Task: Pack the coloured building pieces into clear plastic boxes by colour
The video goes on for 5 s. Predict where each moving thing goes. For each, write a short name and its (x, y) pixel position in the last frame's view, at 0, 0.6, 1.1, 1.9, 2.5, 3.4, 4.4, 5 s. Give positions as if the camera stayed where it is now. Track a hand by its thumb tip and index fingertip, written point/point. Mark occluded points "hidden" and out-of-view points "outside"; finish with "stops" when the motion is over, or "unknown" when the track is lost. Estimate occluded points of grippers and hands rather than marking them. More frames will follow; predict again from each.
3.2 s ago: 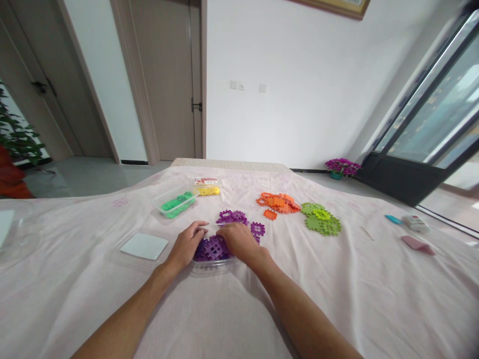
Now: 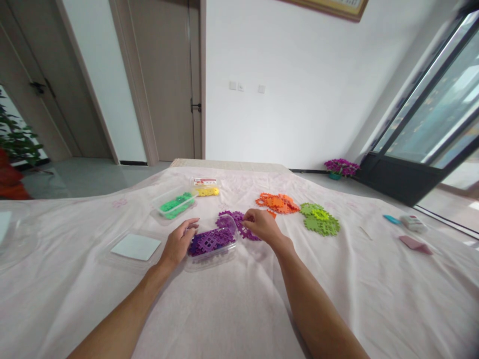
clear plastic box of purple pieces: (212, 245) (213, 245) (213, 245) (213, 242) (213, 243) (217, 238) (215, 239) (216, 233)
purple building piece: (249, 230) (249, 229) (247, 228) (228, 230) hidden hidden hidden hidden
purple square lattice piece: (257, 231) (257, 231) (257, 231) (257, 231) (257, 231) (251, 231) (227, 232) hidden
left hand: (195, 229)/(198, 220) (202, 242)/(211, 238) (213, 248)/(221, 246) (204, 242)/(212, 245) (207, 241)/(209, 246) (207, 238)/(210, 242) (208, 238)/(210, 242) (210, 247)/(212, 227)
right hand: (247, 223)/(245, 222) (244, 219)/(242, 220) (244, 219)/(241, 220) (229, 218)/(228, 216) (224, 236)/(224, 240) (252, 239)/(248, 228) (225, 234)/(222, 234) (244, 222)/(243, 210)

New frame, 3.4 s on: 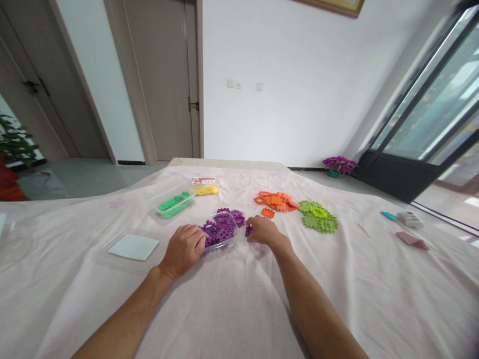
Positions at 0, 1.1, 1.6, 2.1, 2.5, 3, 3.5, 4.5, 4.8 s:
clear plastic box of purple pieces: (216, 236) (214, 238) (214, 232) (196, 225) (196, 226) (199, 226) (208, 234) stops
purple square lattice piece: (249, 229) (225, 231) hidden hidden hidden hidden hidden hidden hidden
left hand: (205, 237)/(208, 241) (206, 237)/(208, 241) (209, 246)/(210, 226) (198, 232)/(193, 221) (198, 233)/(194, 223) (198, 235)/(196, 225) (209, 245)/(206, 223) (202, 235)/(207, 230) (202, 235)/(210, 229)
right hand: (250, 237)/(247, 226) (223, 233)/(220, 233) (242, 220)/(242, 209) (231, 225)/(234, 209) (215, 226)/(213, 214) (228, 230)/(222, 225) (243, 217)/(240, 214) (245, 214)/(239, 209) (249, 216)/(248, 212)

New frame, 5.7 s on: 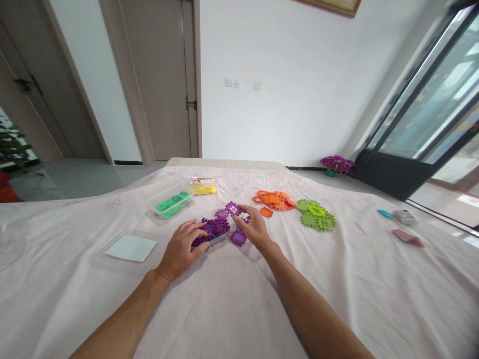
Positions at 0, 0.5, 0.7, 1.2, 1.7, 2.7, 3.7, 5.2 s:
purple gear piece: (234, 209) (219, 226) hidden hidden hidden hidden hidden hidden
small purple building piece: hidden (242, 225) (243, 225) (247, 213) hidden hidden hidden hidden
purple square piece: (238, 238) (238, 238) (238, 238) (238, 238) (238, 238) (238, 238) (238, 235) (223, 226)
left hand: (206, 242)/(208, 236) (206, 242)/(208, 235) (206, 241)/(208, 234) (206, 242)/(209, 232) (208, 241)/(202, 216) (207, 238)/(210, 230) stops
right hand: (234, 217)/(237, 208) (243, 219)/(243, 213) (243, 229)/(246, 222) (241, 218)/(244, 211) (212, 235)/(214, 216) (236, 225)/(238, 227) (240, 240)/(237, 232) (227, 229)/(224, 227)

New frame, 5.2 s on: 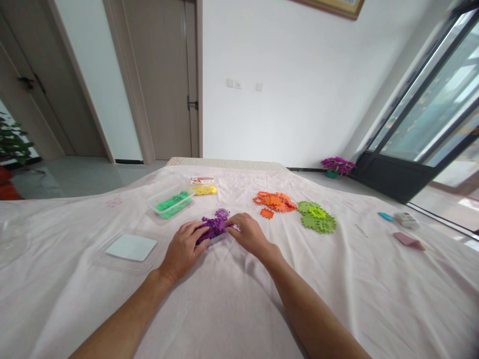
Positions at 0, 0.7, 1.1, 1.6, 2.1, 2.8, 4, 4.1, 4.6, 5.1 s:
purple gear piece: (241, 224) (241, 224) (242, 224) (239, 209) (210, 226) hidden hidden hidden hidden hidden
left hand: (207, 239)/(211, 229) (207, 239)/(210, 228) (205, 237)/(207, 227) (205, 237)/(207, 221) (207, 238)/(203, 215) (208, 240)/(209, 224) stops
right hand: (228, 229)/(224, 227) (242, 220)/(238, 215) (245, 230)/(245, 224) (241, 218)/(241, 210) (215, 236)/(214, 226) (211, 239)/(207, 228) (213, 247)/(204, 234) stops

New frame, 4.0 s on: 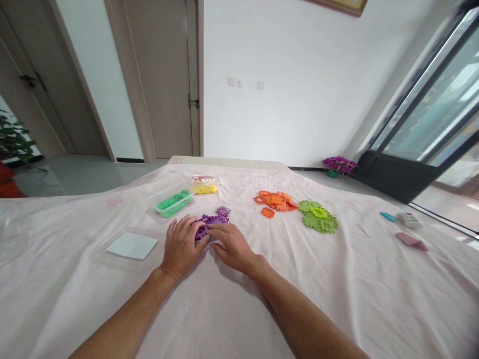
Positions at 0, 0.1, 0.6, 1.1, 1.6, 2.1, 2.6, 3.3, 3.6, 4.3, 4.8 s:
clear plastic box of purple pieces: (204, 230) (204, 230) (204, 230) (204, 229) (204, 230) (203, 227) (202, 222) (203, 225) (208, 226) (213, 227) (213, 228)
small purple gear piece: (223, 211) (223, 211) (223, 211) (223, 211) (223, 211) (223, 211) (223, 211) (222, 209) (237, 214) (221, 219) hidden
left hand: (208, 235)/(205, 225) (207, 235)/(205, 224) (208, 235)/(207, 224) (207, 235)/(206, 224) (207, 235)/(206, 224) (206, 234)/(205, 221) (196, 226)/(192, 212) (180, 228)/(189, 214) (190, 227)/(194, 216) (203, 237)/(209, 223) (197, 230)/(201, 218)
right hand: (214, 246)/(205, 233) (215, 246)/(205, 233) (215, 246)/(205, 234) (216, 247)/(204, 235) (217, 247)/(204, 234) (216, 244)/(206, 229) (241, 222)/(241, 209) (223, 217)/(220, 215) (234, 215)/(235, 210) (225, 219)/(221, 220) (228, 216)/(222, 214)

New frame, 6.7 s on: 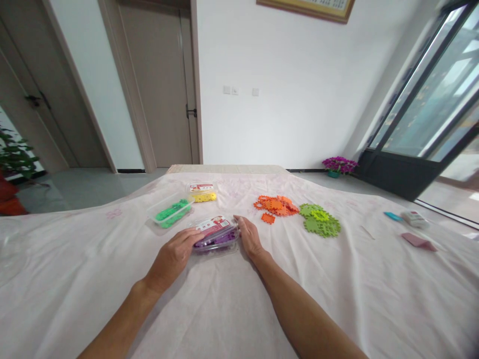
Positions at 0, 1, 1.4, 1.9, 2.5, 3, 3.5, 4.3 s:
clear plastic box of purple pieces: (216, 240) (211, 241) (212, 241) (211, 241) (211, 241) (211, 252) (212, 254) (212, 256)
clear lid with printed label: (213, 230) (211, 231) (212, 232) (212, 232) (212, 232) (211, 242) (213, 244) (211, 247)
left hand: (192, 243)/(206, 236) (190, 236)/(192, 231) (192, 237)/(193, 229) (197, 221)/(193, 226) (196, 219)/(196, 225) (194, 240)/(196, 236) (194, 241)/(197, 236) (189, 250)/(192, 239)
right hand: (241, 218)/(233, 217) (233, 238)/(233, 219) (232, 239)/(231, 220) (232, 241)/(230, 220) (233, 240)/(231, 219) (234, 222)/(232, 230) (231, 225)/(234, 234) (230, 224)/(234, 235)

